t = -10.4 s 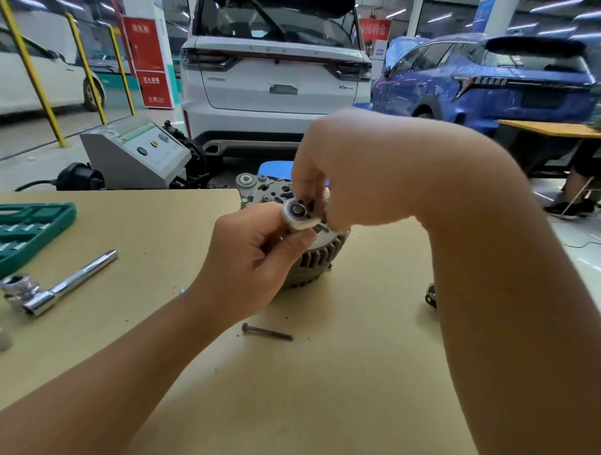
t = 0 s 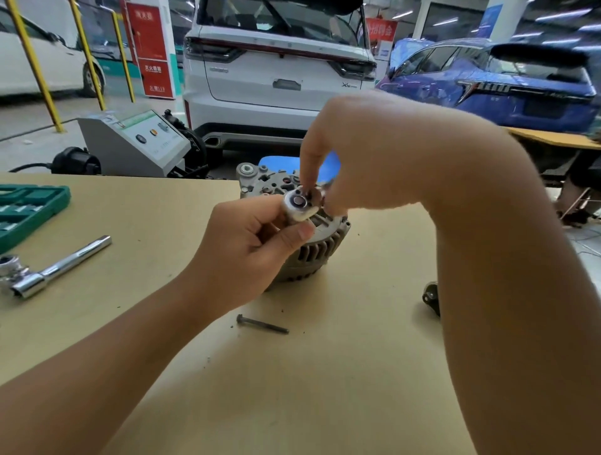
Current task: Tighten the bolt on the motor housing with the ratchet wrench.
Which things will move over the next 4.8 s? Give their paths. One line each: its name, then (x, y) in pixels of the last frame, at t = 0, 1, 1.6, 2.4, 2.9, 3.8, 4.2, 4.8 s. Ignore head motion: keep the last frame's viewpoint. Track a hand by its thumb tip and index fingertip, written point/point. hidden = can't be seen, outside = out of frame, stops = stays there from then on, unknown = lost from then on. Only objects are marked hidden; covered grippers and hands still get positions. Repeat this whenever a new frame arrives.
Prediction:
green-handled ratchet wrench: (305, 204) (296, 202) (329, 237) (325, 267) (304, 198) (339, 184) (343, 239) (351, 208)
left hand: (314, 225)/(316, 226) (302, 220)/(299, 215) (304, 223)/(305, 222) (293, 224)/(295, 222) (279, 211)/(271, 222) (275, 211)/(280, 207) (277, 217)/(279, 225) (293, 222)/(299, 218)

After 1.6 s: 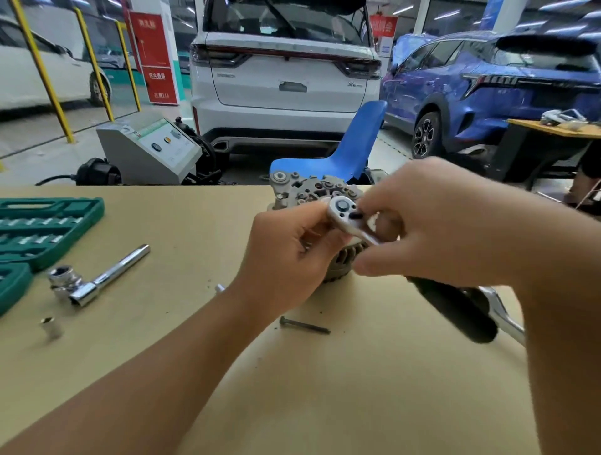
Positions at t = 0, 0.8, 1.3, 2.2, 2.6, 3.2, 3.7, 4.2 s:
green-handled ratchet wrench: (376, 241) (375, 270) (346, 204) (382, 190) (387, 243) (395, 213) (382, 257) (348, 265)
left hand: (347, 228)/(347, 227) (334, 229)/(336, 227) (321, 217)/(312, 228) (317, 217)/(322, 213) (319, 223)/(321, 230) (336, 227)/(340, 223) (331, 221)/(342, 225) (335, 231)/(336, 237)
right hand: (348, 255)/(373, 244) (351, 294)/(356, 271) (364, 212)/(348, 206) (358, 226)/(378, 194) (323, 178)/(295, 171) (362, 176)/(314, 174) (338, 195)/(315, 174) (292, 218)/(305, 173)

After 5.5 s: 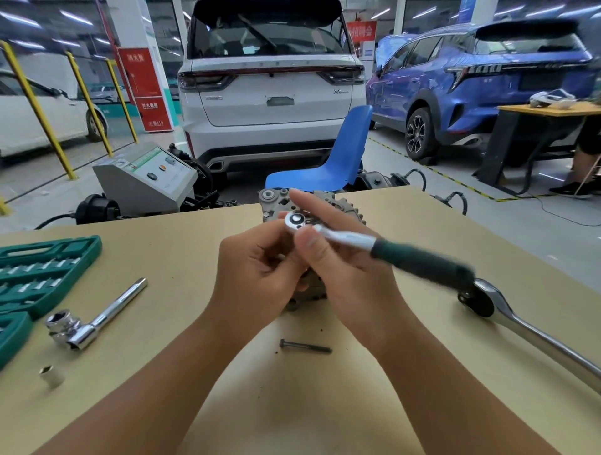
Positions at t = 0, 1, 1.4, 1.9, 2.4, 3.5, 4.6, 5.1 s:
green-handled ratchet wrench: (371, 245) (382, 238) (382, 232) (379, 242) (326, 280) (383, 247) (365, 255) (381, 254)
left hand: (315, 238)/(322, 235) (318, 244)/(326, 241) (328, 240)/(334, 238) (324, 248)/(334, 243) (302, 243)/(312, 253) (319, 246)/(322, 250) (316, 236)/(319, 242) (314, 239)/(323, 237)
right hand: (300, 226)/(291, 195) (348, 198)/(297, 190) (346, 200)/(300, 189) (307, 228)/(304, 185) (262, 266)/(274, 193) (319, 219)/(302, 190) (301, 224)/(289, 196) (299, 238)/(295, 193)

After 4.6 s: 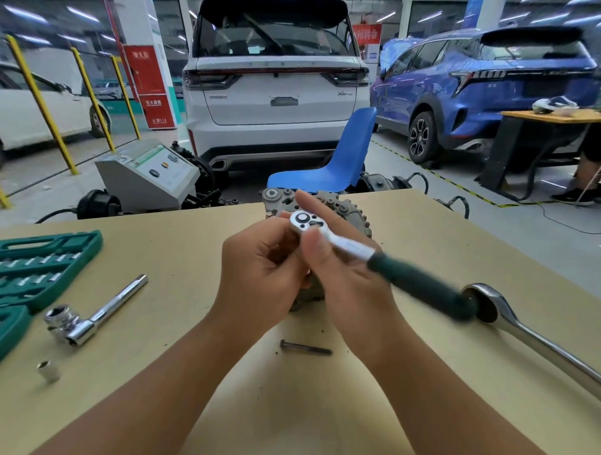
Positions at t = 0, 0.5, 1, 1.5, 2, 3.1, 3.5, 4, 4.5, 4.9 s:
green-handled ratchet wrench: (370, 256) (387, 256) (385, 241) (383, 265) (392, 236) (387, 250) (388, 251) (377, 256) (381, 256) (384, 255)
left hand: (321, 236)/(324, 242) (319, 240)/(327, 238) (319, 242)/(323, 239) (318, 243)/(324, 235) (326, 238)/(326, 238) (322, 241)/(326, 234) (325, 240)/(327, 229) (319, 235)/(325, 228) (322, 238)/(328, 229) (321, 242)/(327, 234)
right hand: (307, 224)/(295, 195) (304, 238)/(301, 193) (311, 222)/(298, 207) (292, 243)/(294, 201) (311, 228)/(313, 200) (303, 241)/(300, 210) (319, 234)/(304, 209) (321, 245)/(314, 207) (322, 239)/(309, 204) (312, 249)/(305, 207)

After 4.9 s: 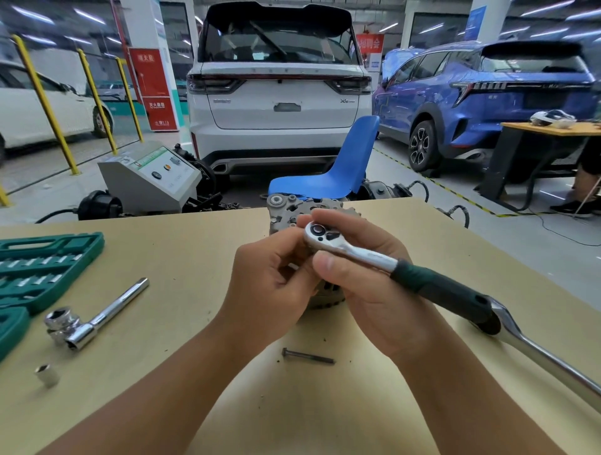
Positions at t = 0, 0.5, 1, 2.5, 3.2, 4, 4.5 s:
green-handled ratchet wrench: (391, 265) (388, 234) (377, 218) (389, 252) (387, 231) (378, 234) (338, 239)
left hand: (327, 250)/(333, 243) (330, 250)/(337, 232) (327, 252)/(332, 232) (328, 248)/(329, 239) (331, 253)/(335, 246) (327, 258)/(332, 258) (327, 257)/(325, 255)
right hand: (319, 258)/(313, 216) (332, 245)/(326, 215) (341, 226)/(325, 210) (335, 248)/(331, 228) (437, 189)/(410, 199) (383, 236)/(351, 231) (338, 260)/(325, 244)

